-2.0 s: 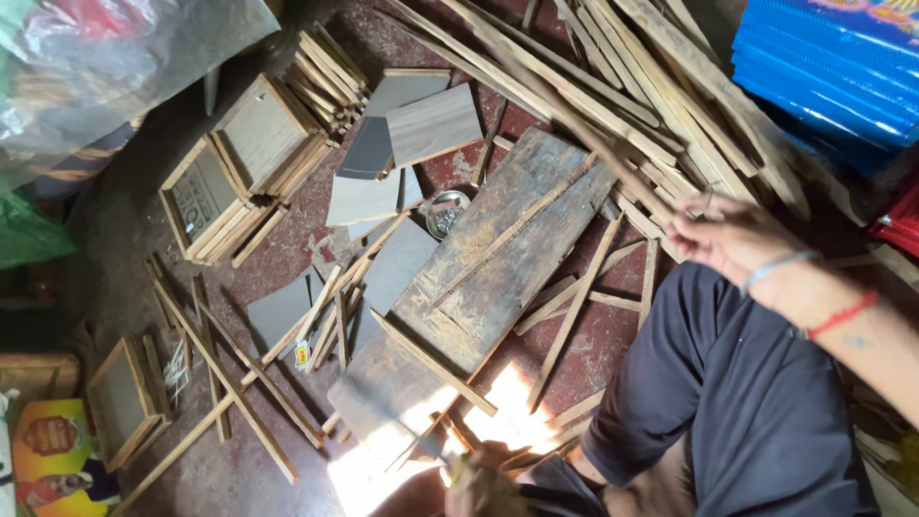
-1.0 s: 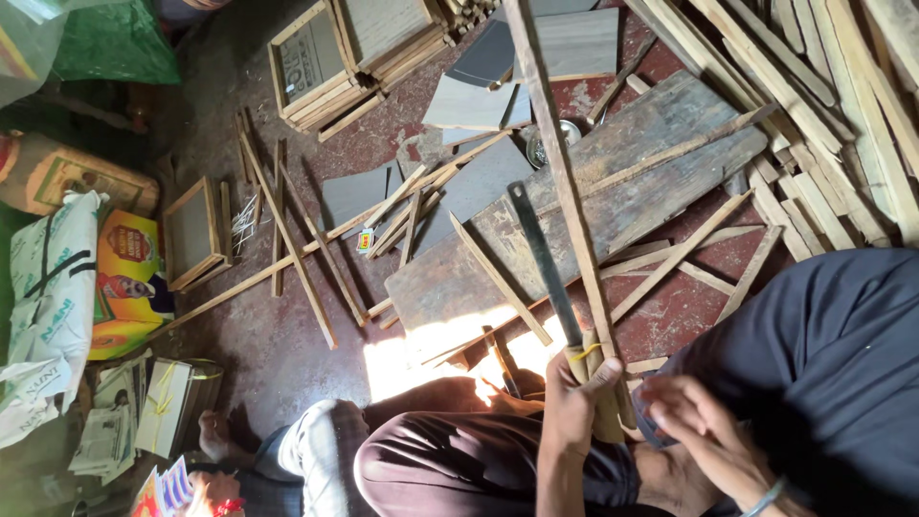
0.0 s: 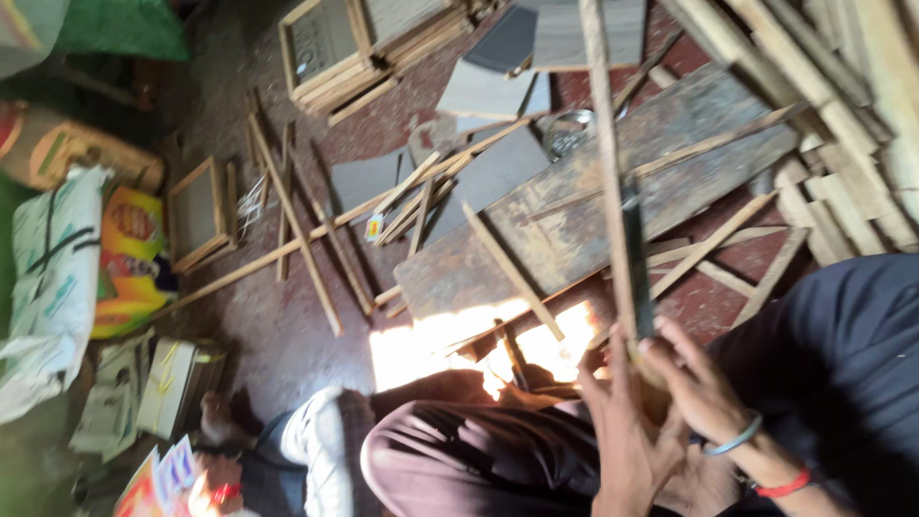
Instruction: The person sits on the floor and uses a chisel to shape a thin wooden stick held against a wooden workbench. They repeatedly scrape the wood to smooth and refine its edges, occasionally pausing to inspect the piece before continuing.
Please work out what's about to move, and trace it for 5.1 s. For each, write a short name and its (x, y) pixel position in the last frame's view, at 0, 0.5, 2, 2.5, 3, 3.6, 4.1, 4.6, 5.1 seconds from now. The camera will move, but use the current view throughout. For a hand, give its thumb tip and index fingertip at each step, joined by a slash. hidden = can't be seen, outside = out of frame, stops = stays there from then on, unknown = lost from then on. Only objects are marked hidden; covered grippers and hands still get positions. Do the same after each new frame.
small hand saw with yellowish handle: (642, 309) (674, 169) (647, 241) (696, 213) (773, 168) (584, 218) (598, 253) (549, 254) (691, 199)
long thin wooden stick: (609, 172) (578, 189) (577, 187) (584, 194) (562, 169) (455, 212) (484, 233) (359, 150) (475, 247)
medium-length wooden strip: hidden hidden (627, 261) (663, 196) (714, 105) (556, 237) (571, 255) (506, 182) (688, 145)
left hand: (686, 407)/(608, 325) (555, 347)/(535, 323) (515, 295)/(520, 267) (530, 229)/(551, 194) (557, 204)/(553, 184) (507, 244)/(495, 236) (487, 254)/(465, 228) (409, 187)/(399, 164) (457, 262)/(464, 252)
right hand: (645, 346)/(626, 326) (696, 193)/(699, 186) (624, 272)/(621, 259) unknown

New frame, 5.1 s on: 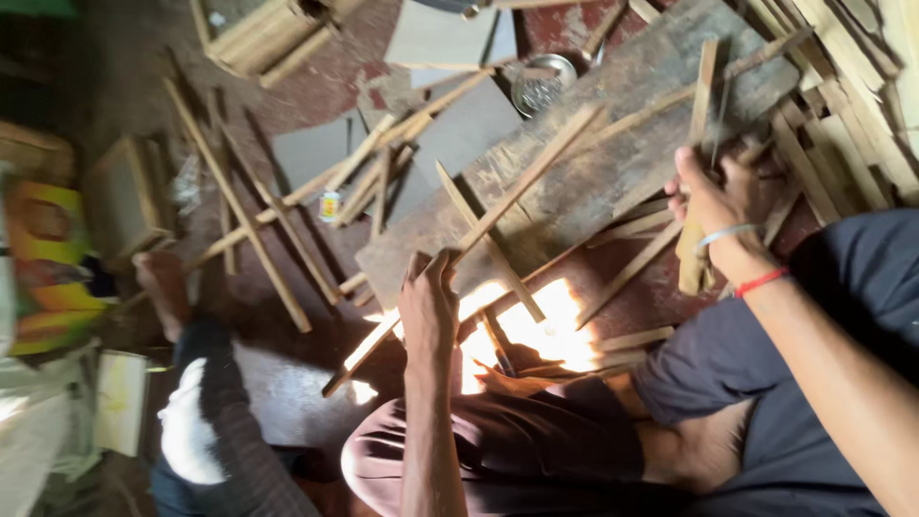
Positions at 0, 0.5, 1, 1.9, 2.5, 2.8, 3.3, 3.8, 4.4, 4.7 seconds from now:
small hand saw with yellowish handle: (708, 180) (721, 185) (653, 252) (578, 258) (567, 262) (565, 258) (530, 218) (548, 265) (509, 223) (538, 244)
long thin wooden stick: (467, 244) (468, 282) (447, 299) (436, 312) (431, 327) (429, 329) (421, 323) (424, 329) (418, 330) (415, 320)
medium-length wooden strip: (701, 115) (718, 108) (767, 154) (744, 194) stops
left hand: (447, 263)/(455, 251) (495, 285)/(485, 254) (472, 283)/(482, 274) (504, 279)/(497, 269) (514, 251)/(509, 265) (519, 253)/(505, 268) (519, 250)/(505, 262) (515, 248)/(500, 258) stops
right hand: (683, 161)/(692, 170) (693, 223)/(703, 176) (645, 293)/(636, 259) (603, 310)/(591, 266) (585, 296)/(575, 264) (589, 301)/(589, 278) (552, 262)/(556, 264) (551, 277)/(555, 282) (532, 255)/(540, 265) (550, 267)/(555, 280)

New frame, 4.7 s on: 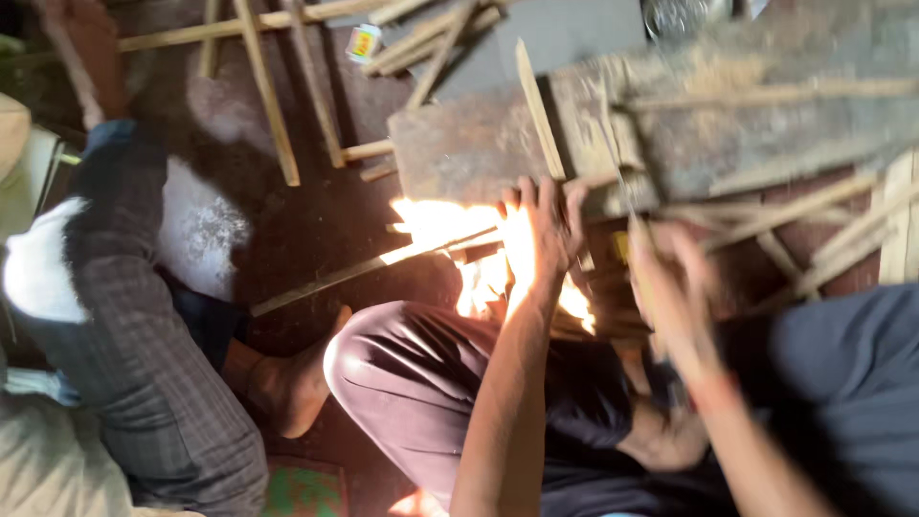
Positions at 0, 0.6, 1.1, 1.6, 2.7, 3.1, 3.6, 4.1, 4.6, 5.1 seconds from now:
small hand saw with yellowish handle: (627, 201) (626, 205) (635, 263) (638, 229) (611, 160) (619, 167) (638, 251) (632, 177) (654, 217) (665, 209)
long thin wooden stick: (438, 243) (445, 261) (440, 257) (441, 260) (445, 257) (445, 253) (445, 263) (455, 250) (468, 245) (471, 229)
left hand: (575, 198)/(554, 202) (577, 198)/(555, 205) (574, 193)/(554, 195) (573, 191)/(550, 206) (580, 207)/(556, 216) (582, 210)/(561, 208) (575, 208)/(556, 210) (588, 209)/(567, 209) (608, 206)/(580, 206) (549, 158)/(515, 123)
right hand: (634, 231)/(629, 247) (635, 235)/(630, 243) (637, 284)/(629, 284) (661, 288)/(656, 263) (629, 221)/(630, 233) (629, 212)/(631, 230) (642, 250)/(639, 257) (650, 242)/(652, 261) (666, 253)/(666, 259) (674, 262)/(673, 273)

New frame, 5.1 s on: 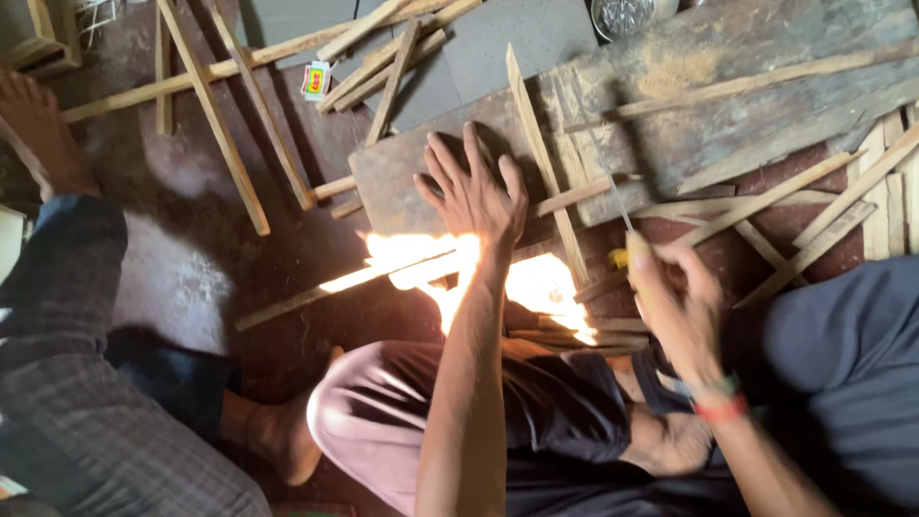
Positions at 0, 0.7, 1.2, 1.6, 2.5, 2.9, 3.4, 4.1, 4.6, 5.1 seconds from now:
small hand saw with yellowish handle: (625, 215) (606, 191) (608, 215) (592, 188) (612, 222) (600, 199) (616, 226) (618, 260) (616, 252) (635, 262)
long thin wooden stick: (434, 251) (430, 262) (429, 272) (425, 270) (424, 262) (425, 272) (432, 277) (430, 286) (445, 303) (431, 267)
short wooden strip with pointed end: (546, 167) (546, 167) (546, 167) (546, 167) (546, 167) (546, 167) (546, 167) (546, 167) (506, 196) (504, 191)
left hand: (505, 170)/(465, 137) (501, 180)/(457, 127) (498, 187)/(451, 130) (499, 191)/(452, 133) (494, 184)/(444, 123) (502, 190)/(453, 132) (515, 194)/(486, 176) (549, 234)/(533, 234) (553, 238)/(534, 240) (567, 225)/(543, 222)
right hand: (639, 270)/(639, 279) (626, 231)/(629, 247) (619, 245)/(623, 261) (607, 221)/(610, 230) (614, 233)/(613, 237) (621, 230)/(621, 234) (636, 268)/(640, 271) (641, 310)/(634, 307) (633, 294)/(626, 285) (649, 302)/(647, 287)

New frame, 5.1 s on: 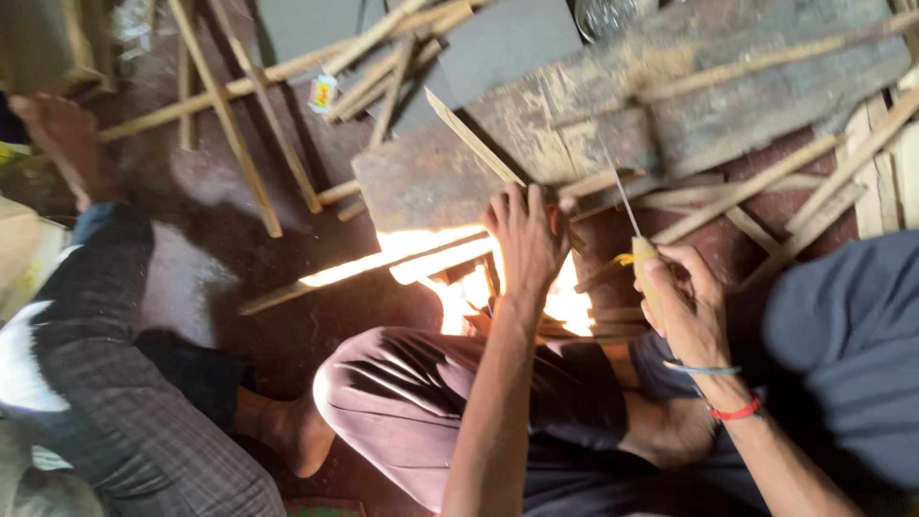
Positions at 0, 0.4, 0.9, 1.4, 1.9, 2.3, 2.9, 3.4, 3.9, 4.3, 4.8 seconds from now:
small hand saw with yellowish handle: (633, 225) (657, 201) (663, 201) (645, 131) (663, 147) (655, 189) (584, 190) (588, 203) (585, 195) (590, 198) (586, 206)
long thin wooden stick: (438, 241) (479, 217) (487, 216) (492, 212) (483, 216) (472, 230) (441, 246) (423, 252) (417, 253) (417, 258) (417, 266)
left hand: (567, 195)/(545, 196) (594, 178)/(569, 171) (491, 151)/(474, 155) (504, 166)/(471, 145) (484, 175)/(467, 166) (590, 193)/(576, 178) (540, 193)/(524, 198) (527, 188)/(517, 200) (539, 189)/(514, 199) stops
right hand: (648, 263)/(646, 250) (670, 252)/(671, 235) (675, 248)/(676, 234) (660, 181)/(662, 174) (687, 200)/(686, 184) (673, 239)/(669, 224) (576, 246)/(604, 210) (596, 239)/(601, 220) (603, 225)/(604, 236) (591, 208)/(594, 212) (594, 219)/(595, 229)

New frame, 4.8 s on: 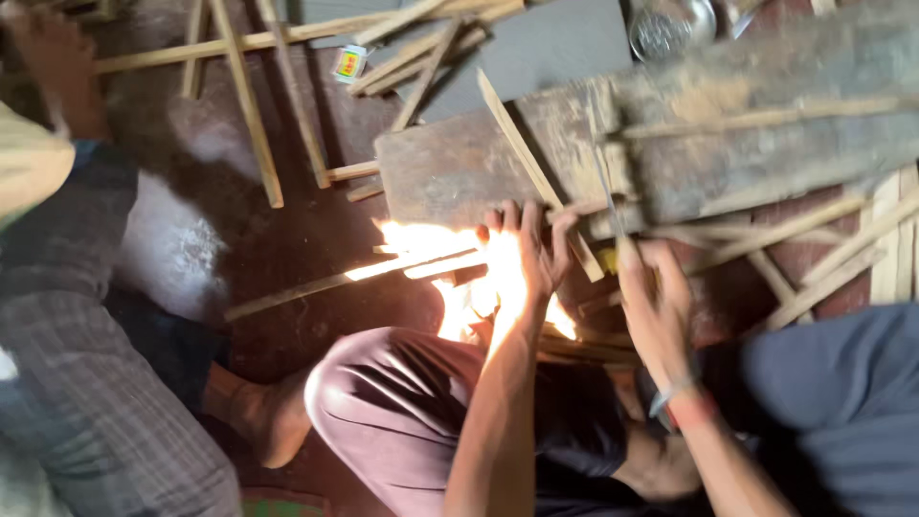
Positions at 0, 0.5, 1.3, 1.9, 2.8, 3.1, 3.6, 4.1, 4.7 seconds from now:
small hand saw with yellowish handle: (613, 215) (628, 259) (621, 192) (620, 197) (606, 154) (617, 159) (637, 241) (621, 177) (598, 174)
long thin wooden stick: (422, 258) (417, 256) (419, 239) (420, 238) (425, 245) (435, 251) (439, 251) (427, 234) (426, 249)
left hand: (560, 197)/(533, 190) (557, 197)/(535, 190) (557, 200)/(536, 201) (560, 201)/(538, 207) (558, 214)/(541, 198) (575, 212)/(554, 213) (568, 189)/(547, 190) (560, 195)/(537, 197) (555, 200)/(534, 207)
right hand: (621, 230)/(619, 240) (623, 216)/(622, 232) (629, 242)/(621, 237) (636, 252)/(630, 243) (630, 227)/(628, 229) (642, 226)/(641, 230) (635, 222)/(631, 228) (642, 235)/(638, 243) (634, 236)/(632, 247)

